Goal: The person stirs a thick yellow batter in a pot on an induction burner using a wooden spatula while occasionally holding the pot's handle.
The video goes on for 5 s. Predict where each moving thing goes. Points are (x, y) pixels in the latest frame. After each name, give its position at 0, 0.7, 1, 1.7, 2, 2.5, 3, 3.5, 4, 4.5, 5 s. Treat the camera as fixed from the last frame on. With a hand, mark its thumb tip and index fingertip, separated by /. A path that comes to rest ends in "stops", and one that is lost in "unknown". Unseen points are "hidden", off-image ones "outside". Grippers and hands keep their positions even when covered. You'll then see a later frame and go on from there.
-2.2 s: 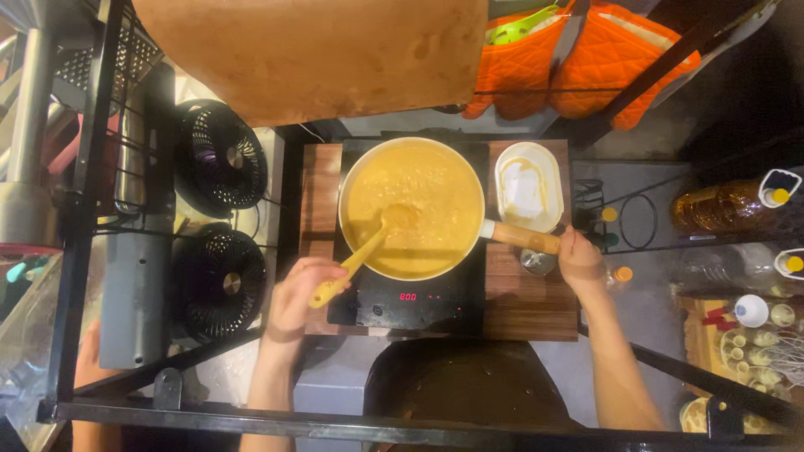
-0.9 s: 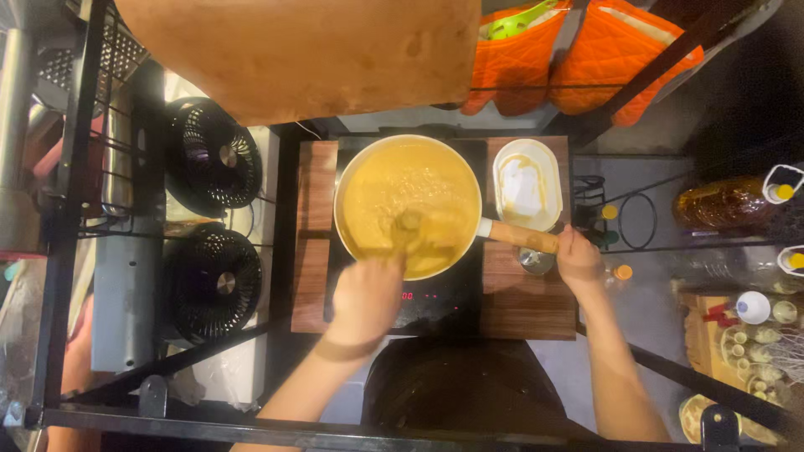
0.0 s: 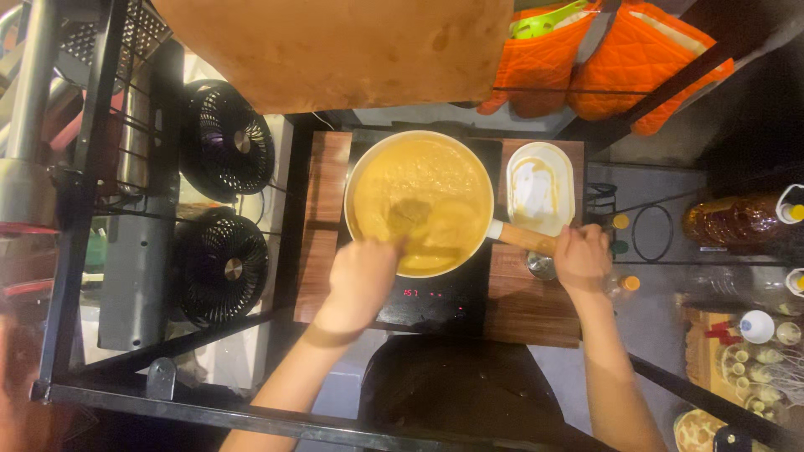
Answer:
yellow spatula: (393, 246) (388, 261) (382, 263) (385, 245) (407, 241) (385, 235) (369, 248) (367, 237) (381, 261) (364, 213) (381, 201)
left hand: (402, 242)/(380, 257) (382, 259)/(372, 266) (377, 273)/(370, 272) (365, 264)/(371, 253) (388, 267)/(391, 252) (370, 270)/(371, 248) (348, 268)/(356, 248) (354, 263)/(362, 240) (352, 285)/(369, 256) (357, 237)/(359, 229) (374, 204)/(365, 219)

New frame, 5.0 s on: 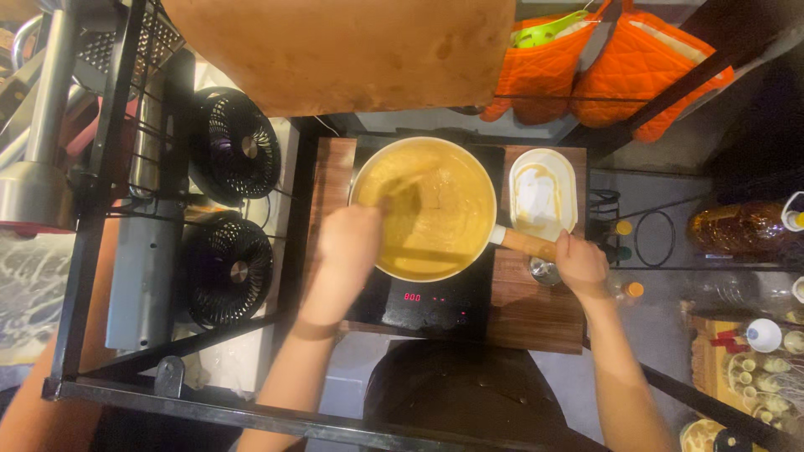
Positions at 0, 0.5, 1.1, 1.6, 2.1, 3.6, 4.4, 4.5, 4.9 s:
yellow spatula: (383, 206) (373, 220) (366, 236) (347, 259) (384, 263) (407, 240) (381, 241) (405, 261) (414, 248)
left hand: (377, 209)/(367, 224) (368, 238)/(364, 244) (348, 255)/(363, 233) (324, 276)/(319, 277) (367, 291)/(375, 264) (390, 250)/(393, 241) (375, 261)/(375, 257) (393, 284)/(393, 271) (397, 266)/(396, 266)

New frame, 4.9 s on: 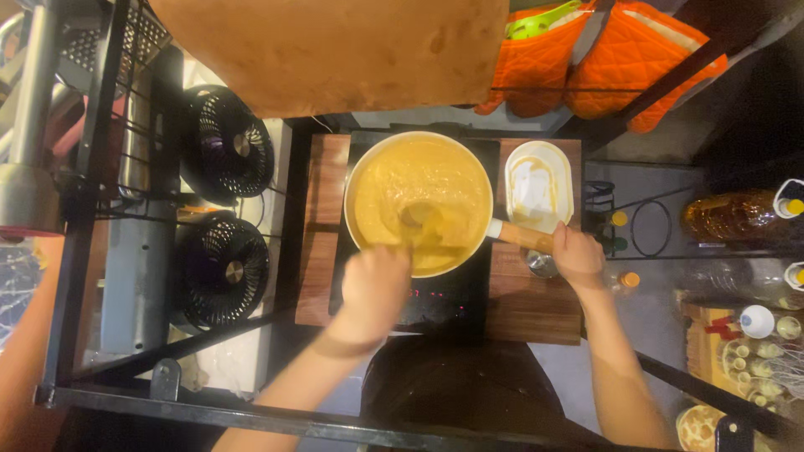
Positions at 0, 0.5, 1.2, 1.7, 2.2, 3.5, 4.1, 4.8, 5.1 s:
yellow spatula: (410, 245) (386, 233) (382, 233) (414, 245) (399, 240) (415, 259) (402, 250) (417, 241) (426, 251)
left hand: (393, 263)/(392, 263) (374, 252)/(375, 252) (378, 255)/(378, 261) (408, 257)/(406, 258) (389, 269)/(390, 271) (436, 270)/(425, 274) (415, 252)/(409, 264) (433, 245)/(431, 246) (447, 268)/(441, 266)

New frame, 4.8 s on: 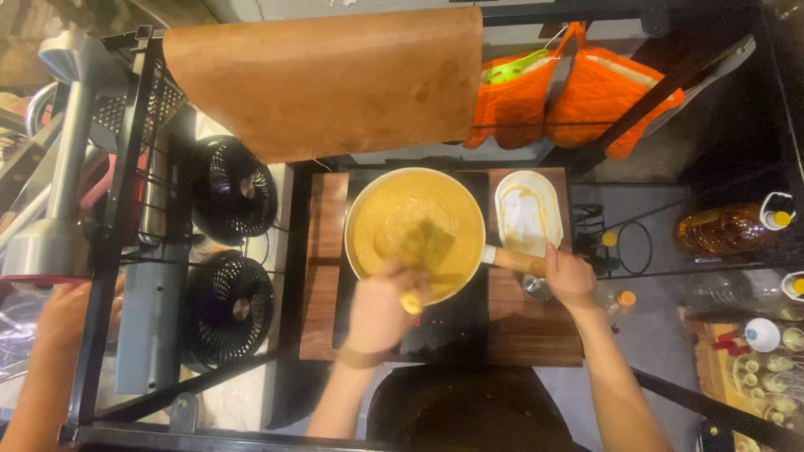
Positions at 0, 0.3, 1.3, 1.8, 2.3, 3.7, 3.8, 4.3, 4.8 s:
yellow spatula: (411, 266) (419, 276) (421, 288) (409, 266) (433, 289) (449, 266) (440, 245) (455, 270) (419, 205)
left hand: (425, 270)/(424, 271) (440, 290)/(434, 289) (434, 294)/(431, 299) (419, 266)/(415, 272) (445, 294)/(440, 297) (464, 270)/(458, 276) (449, 242)/(445, 249) (470, 287)/(469, 287) (434, 203)/(425, 215)

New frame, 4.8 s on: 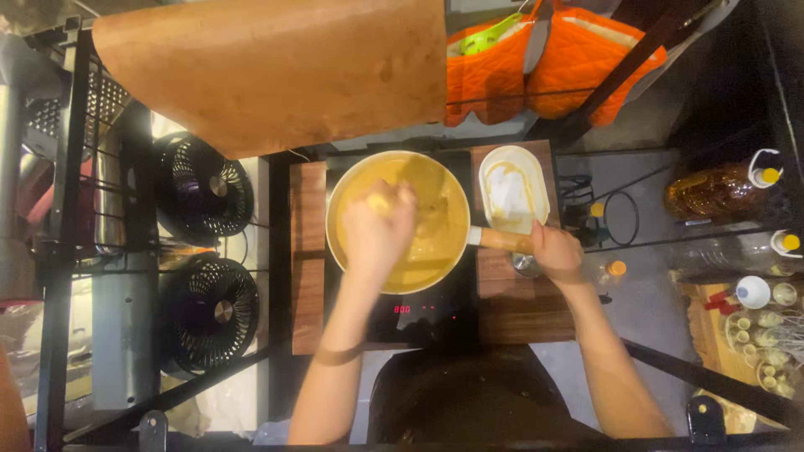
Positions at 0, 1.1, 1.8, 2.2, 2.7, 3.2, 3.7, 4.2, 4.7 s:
yellow spatula: (392, 192) (382, 212) (357, 255) (344, 240) (349, 228) (362, 216) (386, 220) (358, 205) (344, 241)
left hand: (408, 188)/(399, 202) (394, 226)/(385, 228) (369, 254)/(363, 263) (352, 235)/(346, 246) (364, 226)/(356, 235) (378, 215)/(372, 220) (404, 231)/(397, 234) (363, 198)/(359, 204) (337, 223)/(348, 235)

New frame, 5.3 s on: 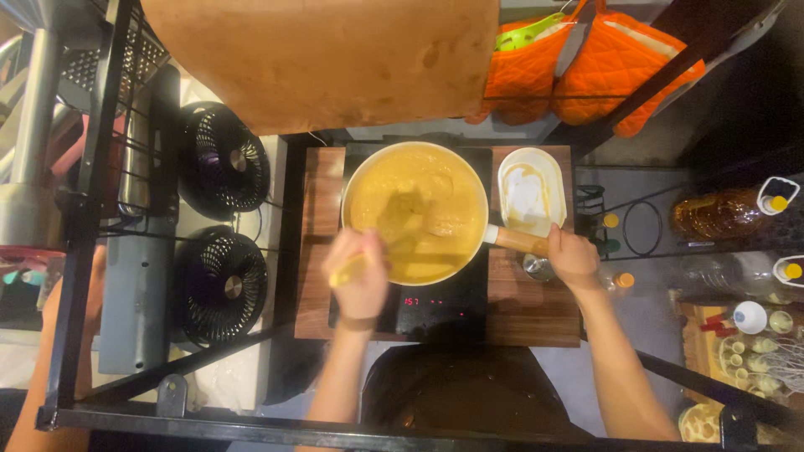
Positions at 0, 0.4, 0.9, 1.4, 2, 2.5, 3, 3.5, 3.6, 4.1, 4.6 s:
yellow spatula: (374, 249) (367, 231) (375, 224) (413, 276) (401, 267) (432, 255) (404, 233) (423, 212) (399, 211) (406, 234) (383, 241)
left hand: (370, 232)/(380, 252) (361, 219)/(364, 237) (389, 219)/(377, 228) (423, 287)/(412, 291) (420, 273)/(412, 279) (449, 260)/(445, 262) (418, 237)/(417, 237) (437, 212)/(432, 217) (409, 209)/(406, 212) (418, 235)/(416, 236) (395, 250)/(391, 247)

